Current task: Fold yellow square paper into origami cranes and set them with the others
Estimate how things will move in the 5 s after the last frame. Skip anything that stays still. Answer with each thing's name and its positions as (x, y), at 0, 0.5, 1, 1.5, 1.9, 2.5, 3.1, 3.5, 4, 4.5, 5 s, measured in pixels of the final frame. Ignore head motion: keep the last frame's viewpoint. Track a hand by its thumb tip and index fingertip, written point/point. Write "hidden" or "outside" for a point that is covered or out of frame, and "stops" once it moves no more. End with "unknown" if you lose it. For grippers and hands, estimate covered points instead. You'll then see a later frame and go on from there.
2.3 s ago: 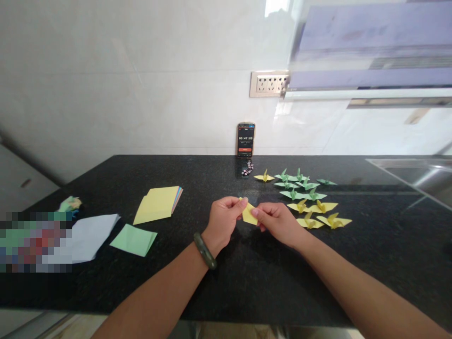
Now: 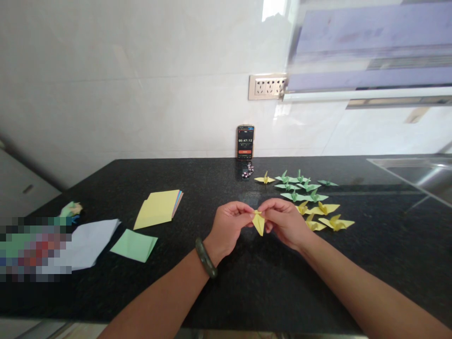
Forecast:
folded yellow origami paper: (258, 221) (256, 217) (256, 216) (256, 219) (256, 219) (254, 216) (248, 212) (253, 208) (256, 210) (258, 217) (258, 220)
left hand: (258, 214)/(254, 213) (256, 208)/(254, 213) (256, 211)/(255, 214) (256, 210)/(255, 214) (256, 210)/(255, 216) (253, 207)/(252, 212) (252, 213)/(247, 200) (248, 200)/(255, 211) (256, 208)/(254, 206) (257, 211)/(253, 210) (257, 209)/(256, 213)
right hand: (260, 213)/(260, 212) (260, 211)/(256, 208) (255, 213)/(257, 216) (258, 214)/(258, 218) (256, 212)/(259, 219) (259, 206)/(259, 220) (260, 211)/(252, 201) (259, 207)/(261, 211) (257, 210)/(259, 213) (258, 211)/(256, 209) (261, 213)/(258, 217)

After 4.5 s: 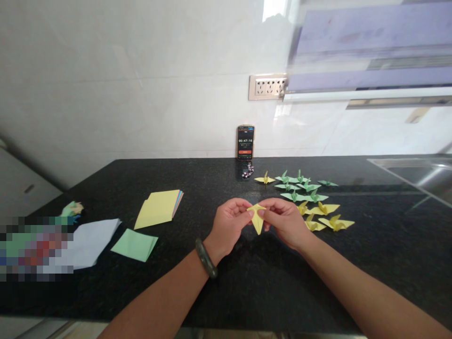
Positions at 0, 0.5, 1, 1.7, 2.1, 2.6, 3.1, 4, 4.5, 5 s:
folded yellow origami paper: (258, 218) (258, 220) (257, 213) (255, 221) (256, 217) (253, 221) (255, 206) (250, 213) (248, 213) (254, 206)
left hand: (257, 211)/(253, 210) (257, 209)/(256, 214) (257, 212)/(257, 211) (257, 211)/(256, 214) (257, 210)/(255, 214) (254, 210)/(255, 220) (259, 211)/(257, 214) (250, 203)/(252, 209) (248, 202)/(252, 210) (263, 218)/(263, 206)
right hand: (258, 212)/(256, 210) (261, 213)/(258, 217) (257, 212)/(257, 216) (258, 214)/(259, 221) (260, 206)/(262, 219) (256, 213)/(264, 225) (259, 207)/(264, 216) (255, 217)/(254, 209) (253, 220)/(249, 209) (259, 211)/(251, 200)

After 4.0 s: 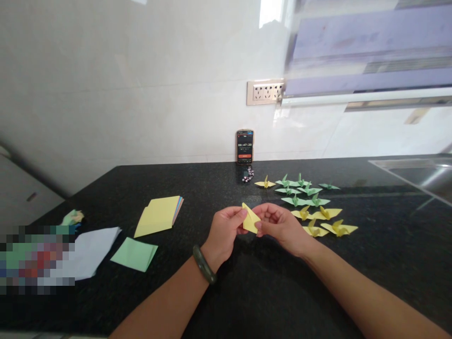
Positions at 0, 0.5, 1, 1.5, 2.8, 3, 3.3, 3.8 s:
folded yellow origami paper: (251, 219) (249, 219) (255, 212) (254, 209) (252, 207) (252, 207) (253, 209) (256, 211)
left hand: (250, 210)/(252, 215) (248, 208)/(252, 217) (264, 226)/(264, 212) (252, 211)/(257, 216) (248, 209)/(256, 208) (248, 209)/(257, 208) (253, 211)/(261, 211) (256, 215)/(262, 212)
right hand: (255, 224)/(255, 215) (254, 226)/(250, 216) (260, 218)/(252, 206) (261, 212)/(255, 213) (266, 212)/(256, 201) (266, 213)/(255, 202) (266, 212)/(257, 203) (264, 210)/(262, 209)

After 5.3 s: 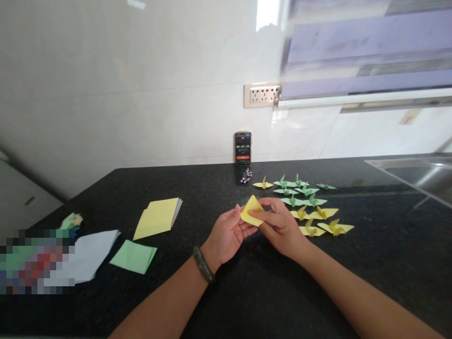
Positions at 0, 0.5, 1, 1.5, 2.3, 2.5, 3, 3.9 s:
folded yellow origami paper: (253, 211) (254, 206) (254, 213) (257, 217) (260, 222) stops
left hand: (241, 205)/(252, 209) (241, 206)/(253, 211) (242, 206)/(254, 213) (249, 213)/(257, 216) (250, 212)/(259, 220) (252, 216)/(260, 220) stops
right hand: (259, 219)/(248, 215) (258, 220)/(246, 212) (259, 220)/(247, 214) (258, 224)/(250, 217) (255, 217)/(256, 219) (253, 220)/(252, 216) (252, 225)/(249, 215) (254, 218)/(256, 211)

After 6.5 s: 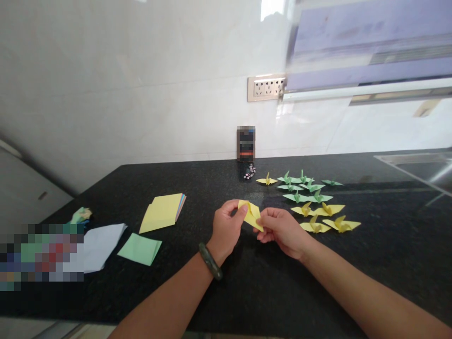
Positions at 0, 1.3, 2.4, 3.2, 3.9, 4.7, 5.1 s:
left hand: (248, 207)/(249, 205) (252, 210)/(251, 213) (252, 209)/(252, 218) (259, 215)/(257, 211) (260, 219)/(257, 216) (259, 223)/(258, 220) (259, 223)/(257, 220)
right hand: (255, 222)/(261, 224) (255, 212)/(254, 213) (252, 218)/(256, 218) (255, 213)/(259, 217) (255, 212)/(263, 221) (257, 212)/(267, 219) (257, 212)/(258, 215)

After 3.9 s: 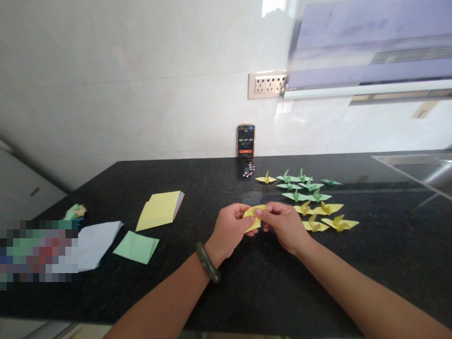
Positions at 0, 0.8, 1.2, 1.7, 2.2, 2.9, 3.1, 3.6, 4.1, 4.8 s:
left hand: (259, 218)/(257, 214) (258, 222)/(257, 218) (258, 222)/(257, 218) (259, 223)/(258, 219) (254, 208)/(255, 209) (255, 213)/(259, 215) (258, 213)/(259, 216) (259, 211)/(257, 216) (262, 215)/(257, 219) (261, 214)/(257, 221)
right hand: (255, 211)/(262, 219) (257, 211)/(266, 217) (257, 210)/(257, 214) (268, 196)/(259, 211) (257, 210)/(262, 214) (257, 212)/(258, 209) (257, 213)/(258, 211) (258, 208)/(254, 212) (261, 204)/(260, 210) (257, 208)/(258, 213)

